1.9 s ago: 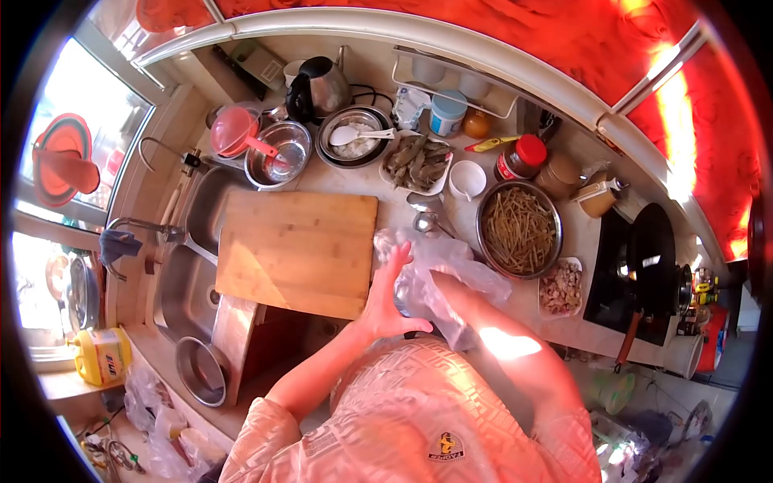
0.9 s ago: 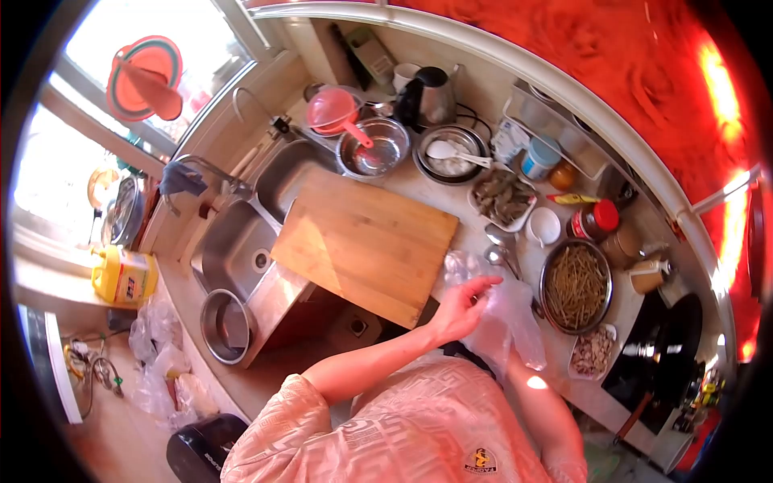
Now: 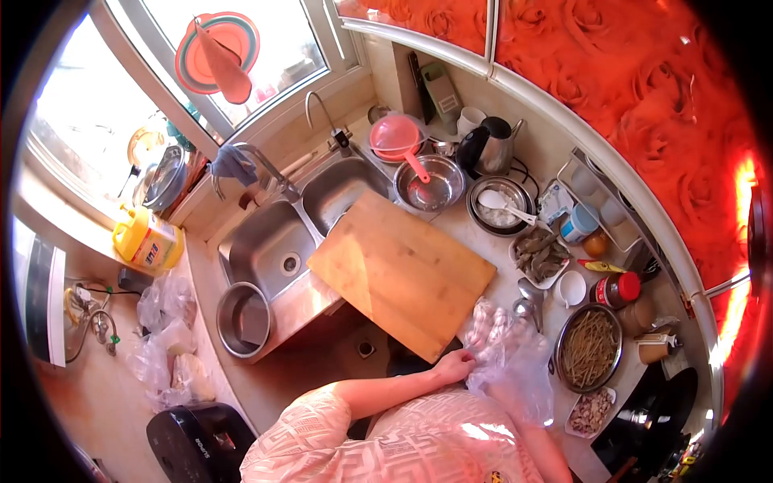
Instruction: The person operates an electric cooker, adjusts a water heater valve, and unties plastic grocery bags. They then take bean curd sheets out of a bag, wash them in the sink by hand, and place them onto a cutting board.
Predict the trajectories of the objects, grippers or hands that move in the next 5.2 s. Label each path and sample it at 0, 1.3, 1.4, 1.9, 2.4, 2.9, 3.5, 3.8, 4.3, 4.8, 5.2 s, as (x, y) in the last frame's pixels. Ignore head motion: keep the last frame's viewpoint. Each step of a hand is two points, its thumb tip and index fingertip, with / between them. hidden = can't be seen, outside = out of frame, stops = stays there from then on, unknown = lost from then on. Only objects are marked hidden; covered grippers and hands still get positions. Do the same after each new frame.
clear plastic bag of garlic: (507, 356) (523, 359) (523, 365) (525, 361) (517, 357) (492, 324) (118, 236) (106, 237) (124, 263) (108, 261) (95, 268)
handful of garlic cloves: hidden (522, 395) (533, 396) (541, 403) (553, 392) (573, 432) (421, 347) (369, 290) (325, 265) hidden hidden
left hand: (474, 360)/(473, 363) (503, 369)/(530, 325) (507, 374)/(539, 331) (513, 393)/(557, 354) (504, 358)/(514, 344) (492, 315)/(480, 298) (88, 244)/(96, 230) (77, 249)/(81, 241) (90, 271)/(98, 265) (80, 271)/(83, 266) (64, 279)/(65, 275)
right hand: (479, 378)/(484, 367) (538, 371)/(528, 378) (552, 368)/(540, 372) (554, 386)/(547, 389) (570, 392)/(549, 375) (588, 409)/(576, 442) (436, 325)/(412, 340) (383, 268)/(357, 283) (337, 241)/(316, 258) (196, 276)/(205, 277) (162, 271)/(167, 276)

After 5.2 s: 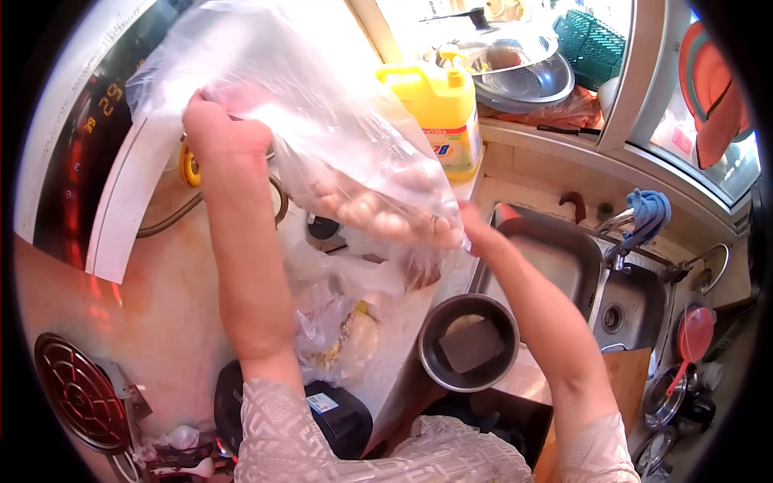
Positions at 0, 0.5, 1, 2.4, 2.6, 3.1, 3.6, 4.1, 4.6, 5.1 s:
clear plastic bag of garlic: (326, 139) (252, 204) (225, 197) (389, 215) stops
handful of garlic cloves: hidden hidden (489, 169) (645, 472) (636, 475) outside outside outside outside outside
thin translucent plastic bag: (405, 260) (415, 210) (427, 199) (617, 435) (613, 436) (619, 460) (590, 451) (605, 437) (609, 444) (608, 437)
brown bean curd sheets: hidden hidden (456, 246) hidden hidden hidden hidden hidden hidden (589, 433)
left hand: (215, 83)/(225, 77) (148, 134)/(164, 100) (152, 152)/(162, 125) (360, 188)/(349, 171) (331, 197)/(323, 197) (594, 442)/(608, 438) (598, 418)/(596, 418) (593, 443)/(602, 437) (580, 474)/(591, 473) outside
right hand: (434, 201)/(432, 209) (428, 163)/(433, 171) (469, 130)/(461, 137) (661, 471)/(669, 447) (644, 473)/(651, 455) outside/(639, 481) outside outside outside outside

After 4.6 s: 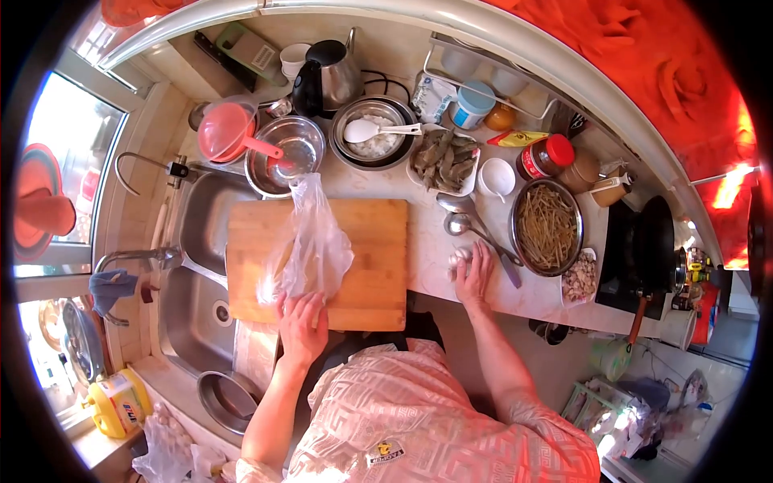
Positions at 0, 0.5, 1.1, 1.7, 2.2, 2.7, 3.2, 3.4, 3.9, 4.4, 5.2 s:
thin translucent plastic bag: (310, 251) (304, 253) (304, 253) (304, 253) (307, 266) (328, 263) (326, 257) (324, 255) (321, 272) (354, 278) (386, 305)
brown bean curd sheets: hidden (297, 284) (297, 284) (297, 284) (297, 284) (297, 284) (310, 282) (294, 289) (229, 263) (219, 284) (262, 261)
left hand: (319, 310)/(319, 293) (374, 314)/(378, 299) (324, 353)/(315, 324) (180, 353)/(175, 345) (277, 278)/(280, 274) (298, 263)/(286, 251) (286, 297)/(283, 280) (273, 296)/(268, 287) (203, 277)/(197, 262) (190, 286)/(183, 273) (233, 257)/(234, 248)
right hand: (461, 261)/(476, 243) (509, 271)/(505, 260) (301, 275)/(259, 292) (295, 335)/(297, 328) (317, 294)/(323, 281) (331, 269)/(330, 244) (334, 239)/(342, 223) (337, 258)/(344, 241) (358, 288)/(356, 283) (384, 288)/(388, 268) (405, 348)/(404, 345)

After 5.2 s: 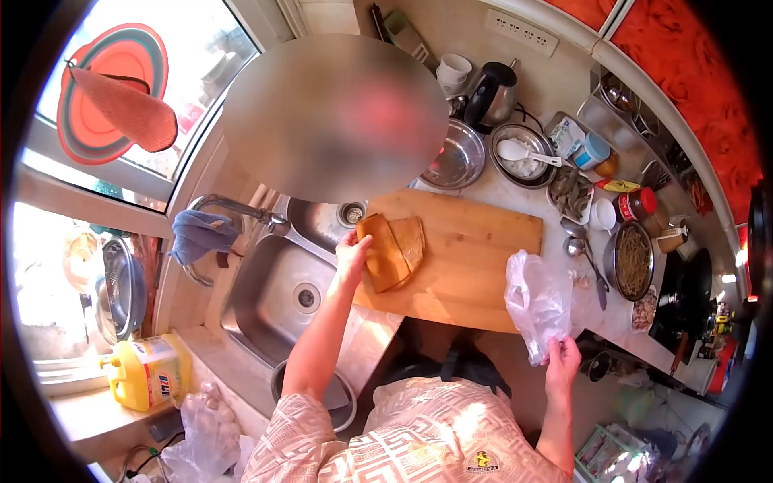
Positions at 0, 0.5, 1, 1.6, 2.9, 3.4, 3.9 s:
thin translucent plastic bag: (537, 302) (560, 342) (628, 397) (652, 404) hidden hidden hidden
left hand: (371, 238)/(368, 230) (551, 354)/(548, 343) (617, 406)/(624, 399) (647, 401)/(647, 399) (641, 429)/(638, 426) (636, 432)/(633, 428) (611, 418)/(605, 413)
right hand: (553, 338)/(550, 337) (544, 373)/(547, 365) (626, 401)/(623, 391) (655, 412)/(652, 406) (642, 465)/(641, 468) (651, 437)/(653, 434) (631, 426)/(634, 415)

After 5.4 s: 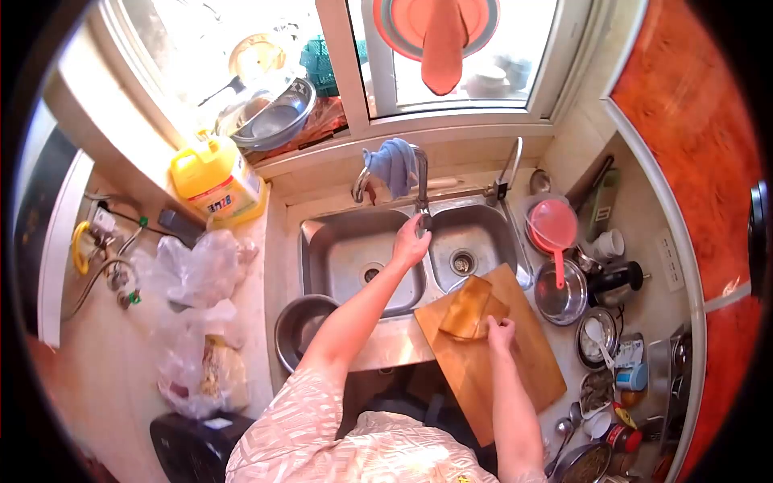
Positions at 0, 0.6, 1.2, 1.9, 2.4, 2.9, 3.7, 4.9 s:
brown bean curd sheets: (472, 309) (411, 245) (425, 230) (509, 238) (522, 218) (496, 208) (488, 218) (486, 206)
left hand: (428, 236)/(423, 224) (373, 213)/(381, 213) (419, 239)/(414, 227) (518, 193)/(513, 180) (499, 223)/(498, 216) (495, 221)/(488, 212) (467, 219)/(474, 218) (475, 222)/(484, 223)
right hand: (491, 317)/(496, 321) (435, 255)/(433, 251) (448, 247)/(444, 244) (515, 258)/(510, 257) (521, 233)/(517, 230) (503, 214)/(489, 219) (516, 222)/(510, 218) (487, 214)/(488, 212)

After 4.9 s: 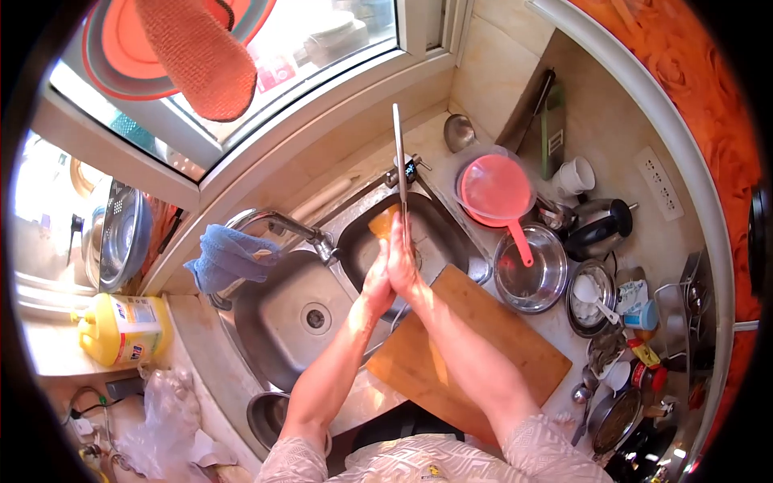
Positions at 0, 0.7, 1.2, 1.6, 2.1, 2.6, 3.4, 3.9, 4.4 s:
brown bean curd sheets: (386, 227) (377, 241) (381, 245) (401, 242) (375, 241) (382, 231) (384, 248) (376, 247) (382, 258)
left hand: (384, 243)/(400, 231) (373, 237)/(385, 239) (354, 245)/(357, 234) (378, 251)/(372, 247) (344, 227)/(379, 215) (358, 227)/(391, 220) (341, 230)/(374, 212) (326, 240)/(370, 214) (332, 247)/(375, 218)
right hand: (396, 227)/(399, 213) (395, 218)/(379, 213) (416, 223)/(404, 223) (411, 222)/(408, 221) (372, 243)/(381, 249) (361, 253)/(374, 246) (429, 216)/(418, 221) (417, 212)/(409, 220) (421, 229)/(420, 218)

